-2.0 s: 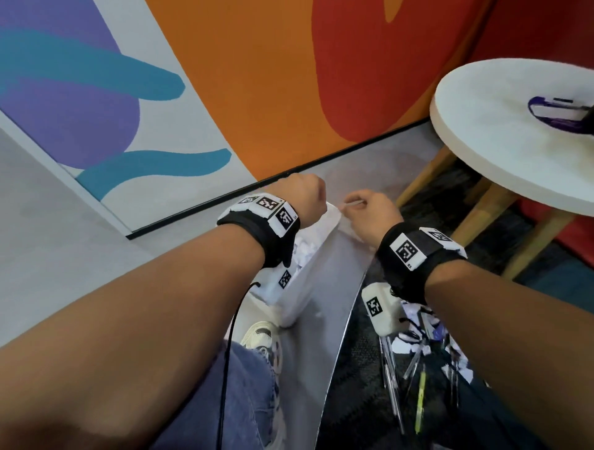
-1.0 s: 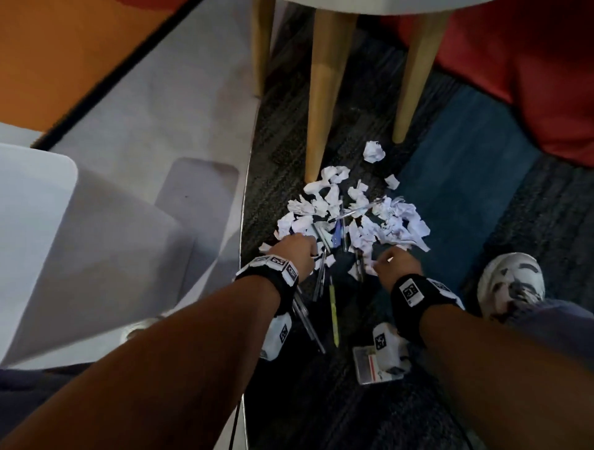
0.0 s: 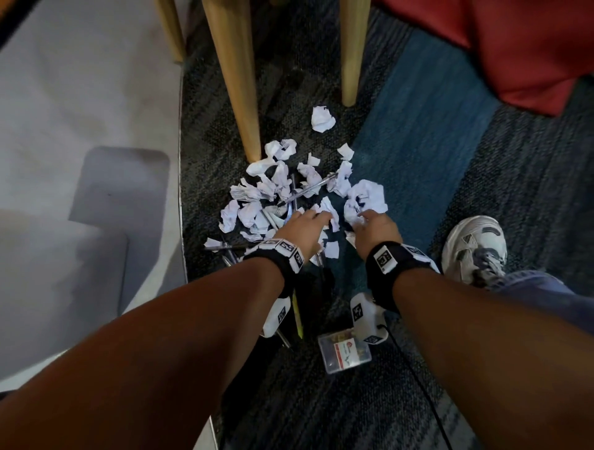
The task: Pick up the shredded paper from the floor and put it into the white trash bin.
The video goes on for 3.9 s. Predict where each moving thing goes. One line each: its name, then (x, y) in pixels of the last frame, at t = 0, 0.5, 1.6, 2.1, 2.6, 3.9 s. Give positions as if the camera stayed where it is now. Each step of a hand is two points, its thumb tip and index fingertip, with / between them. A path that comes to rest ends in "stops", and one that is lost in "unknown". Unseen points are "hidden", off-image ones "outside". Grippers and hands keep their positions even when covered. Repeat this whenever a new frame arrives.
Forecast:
handful of crumpled white paper: (362, 204) (310, 227) outside hidden hidden hidden
handful of crumpled white paper: (327, 213) (274, 226) hidden hidden hidden hidden
handful of crumpled white paper: hidden (369, 199) (369, 199) (369, 199) (369, 199) (333, 192)
left hand: (317, 242)/(329, 213) (275, 234)/(284, 212) outside outside (283, 220)/(292, 208) (304, 192)/(302, 190)
right hand: (357, 222)/(361, 217) (317, 224)/(323, 206) outside (57, 199)/(87, 192) (346, 239)/(351, 236) (335, 199)/(331, 184)

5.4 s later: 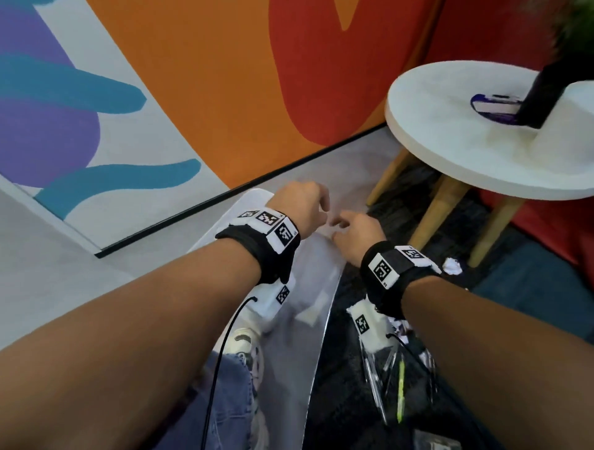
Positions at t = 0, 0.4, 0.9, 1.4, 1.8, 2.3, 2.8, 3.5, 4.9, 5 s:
handful of white paper scraps: hidden (462, 306) (462, 306) (449, 311) (448, 319) (446, 269) (299, 201) hidden hidden hidden
left hand: (321, 214)/(324, 210) (398, 283)/(400, 284) (395, 307)/(392, 294) (380, 314)/(388, 296) (376, 307)/(383, 304) (390, 268)/(397, 262) (266, 205)/(273, 196) (253, 226)/(266, 223) (381, 318)/(388, 302) (381, 319)/(387, 305)
right hand: (334, 233)/(329, 226) (435, 326)/(429, 324) (447, 330)/(459, 318) (439, 322)/(445, 312) (445, 328)/(443, 320) (432, 280)/(441, 266) (292, 220)/(295, 197) (313, 218)/(309, 210) (395, 297)/(396, 291) (395, 298)/(397, 296)

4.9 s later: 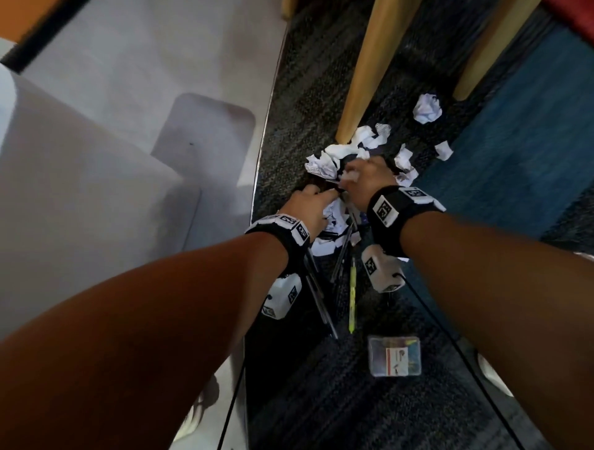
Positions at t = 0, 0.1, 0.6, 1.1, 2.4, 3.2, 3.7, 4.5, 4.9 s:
handful of white paper scraps: (351, 175) (350, 181) (368, 176) (131, 52) hidden hidden hidden hidden hidden
handful of white paper scraps: (332, 210) (332, 209) (323, 178) outside hidden hidden hidden hidden hidden
left hand: (324, 221)/(334, 192) (324, 221)/(333, 197) (325, 190)/(328, 160) outside (161, 164)/(175, 152) (331, 264)/(323, 249) (327, 245)/(327, 210) (309, 251)/(317, 239) (320, 258)/(318, 234)
right hand: (343, 183)/(346, 171) (344, 184)/(347, 179) (374, 165)/(375, 162) (109, 15)/outside (312, 177)/(308, 177) (341, 249)/(342, 254) (337, 235)/(339, 209) (345, 233)/(347, 224) (362, 224)/(371, 226)

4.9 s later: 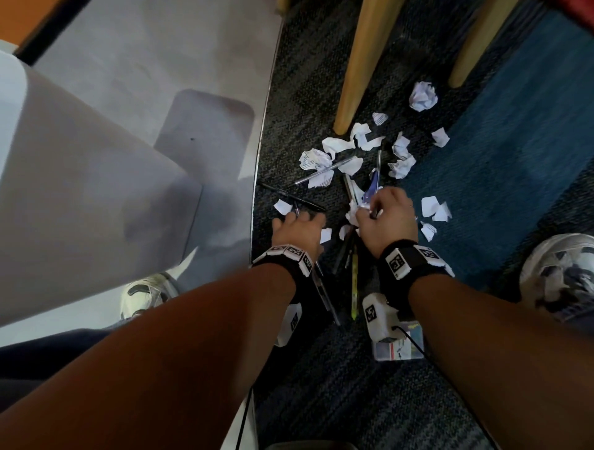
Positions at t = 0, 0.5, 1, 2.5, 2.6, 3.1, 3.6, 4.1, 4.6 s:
handful of torn paper pieces: (404, 216) (406, 215) (402, 221) outside hidden hidden hidden hidden hidden
left hand: (321, 246)/(319, 224) (327, 230)/(329, 225) (344, 234)/(344, 223) outside outside outside outside (262, 210)/(273, 209) (287, 211)/(273, 200)
right hand: (361, 211)/(369, 213) (412, 213)/(417, 218) (385, 234)/(417, 211) outside outside outside outside (374, 197)/(381, 203) (317, 187)/(317, 168)

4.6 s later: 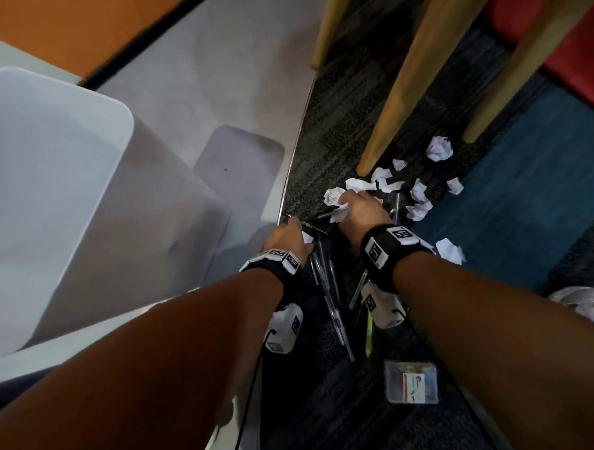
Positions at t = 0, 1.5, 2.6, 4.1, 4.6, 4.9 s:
crumpled lined paper piece: (335, 197) (311, 101) hidden hidden hidden hidden
bunch of white paper strips: (373, 182) hidden hidden (369, 195) (377, 198) (387, 191)
left hand: (312, 242)/(298, 231) (279, 185)/(287, 174) (133, 186)/(169, 170) (340, 237)/(357, 215) (346, 225)/(353, 218) (350, 213)/(350, 210)
right hand: (342, 223)/(342, 205) (305, 131)/(316, 60) (232, 207)/(243, 205) (372, 210)/(379, 203) (382, 205)/(387, 203) (387, 198)/(395, 200)

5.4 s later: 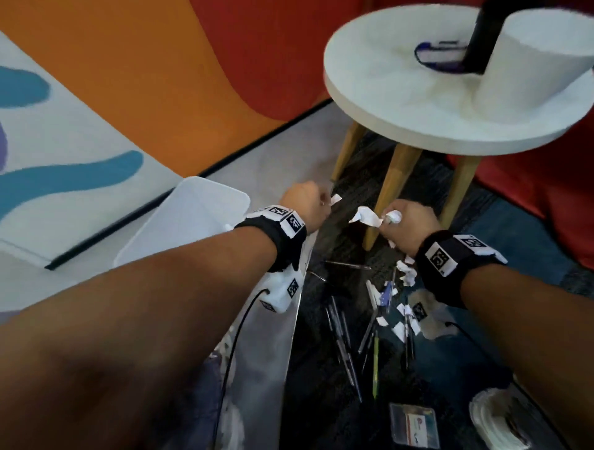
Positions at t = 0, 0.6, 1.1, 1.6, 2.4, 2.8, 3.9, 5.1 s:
bunch of white paper strips: (373, 217) (220, 211) hidden hidden hidden hidden hidden hidden
handful of torn paper pieces: (407, 321) (407, 321) (407, 321) (407, 321) (407, 321) (417, 322) (408, 314) (373, 239)
left hand: (328, 204)/(329, 206) (173, 222)/(178, 226) (179, 232)/(186, 223) (257, 232)/(270, 233) (401, 324)/(401, 314) (399, 315)/(417, 313) (403, 333)/(404, 331) (347, 241)/(353, 240)
right hand: (379, 224)/(382, 224) (216, 218)/(214, 212) (212, 232)/(208, 208) (285, 228)/(278, 219) (423, 338)/(436, 326) (415, 326)/(436, 303) (411, 325)/(408, 305) (382, 242)/(384, 238)

